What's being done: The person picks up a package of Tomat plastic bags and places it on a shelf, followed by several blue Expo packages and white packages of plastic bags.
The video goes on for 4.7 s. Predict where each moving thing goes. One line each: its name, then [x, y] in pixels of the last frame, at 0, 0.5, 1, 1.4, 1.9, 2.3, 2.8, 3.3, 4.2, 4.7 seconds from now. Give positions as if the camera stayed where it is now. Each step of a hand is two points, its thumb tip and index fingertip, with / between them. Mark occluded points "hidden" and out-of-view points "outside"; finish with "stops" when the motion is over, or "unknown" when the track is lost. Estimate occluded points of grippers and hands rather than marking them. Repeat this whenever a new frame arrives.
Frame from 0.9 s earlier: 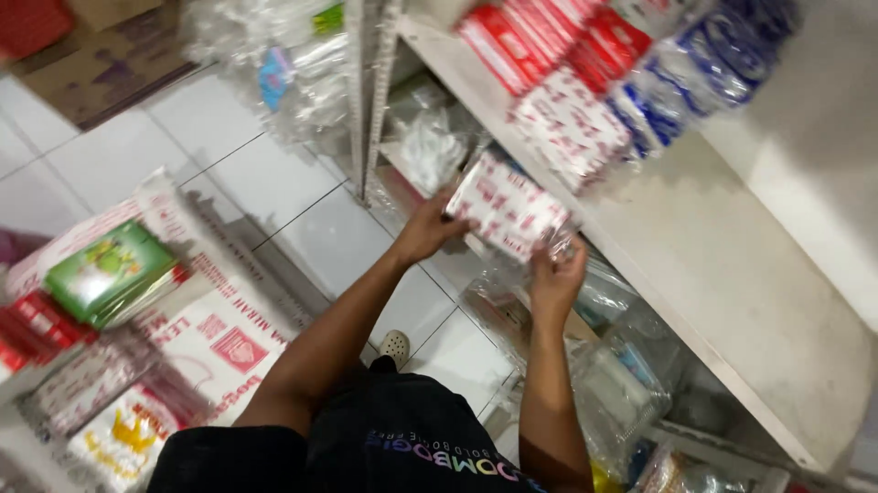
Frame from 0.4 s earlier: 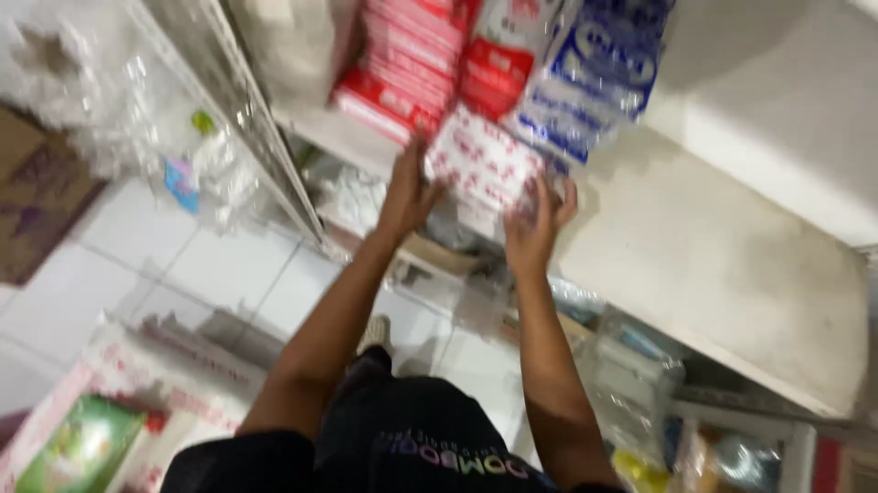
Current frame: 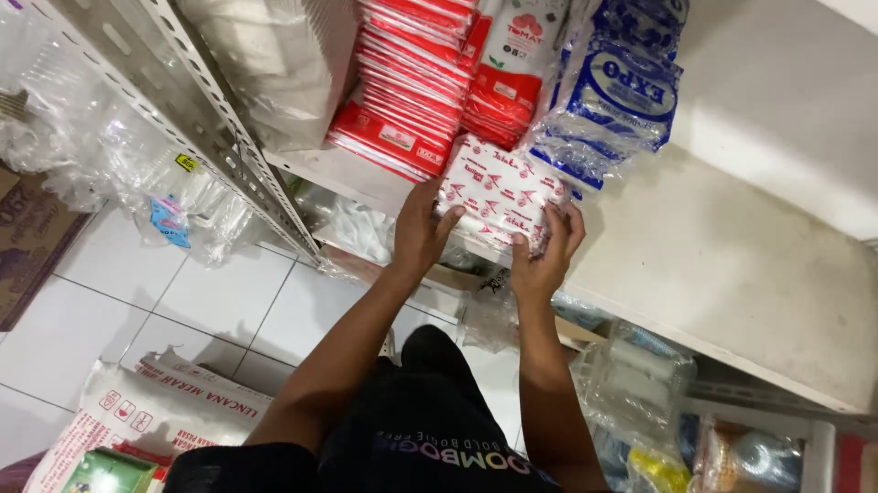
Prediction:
white plastic bag package with red print: [501, 193] [474, 226] [474, 226] [474, 226] [474, 226] [474, 226] [474, 226] [474, 226] hidden hidden
white plastic bag package with red print: outside outside outside outside outside outside outside [356, 476] [447, 223] [438, 222]
left hand: [464, 207]/[446, 172] [432, 298]/[415, 269] [358, 471]/[350, 455] outside outside outside outside [336, 465]/[325, 435] [403, 208]/[392, 180] [383, 232]/[366, 198]
right hand: [518, 230]/[547, 206] [527, 291]/[562, 272] [419, 432]/[419, 428] outside/[352, 490] outside outside outside [402, 455]/[408, 430] [495, 234]/[499, 214] [538, 267]/[527, 250]

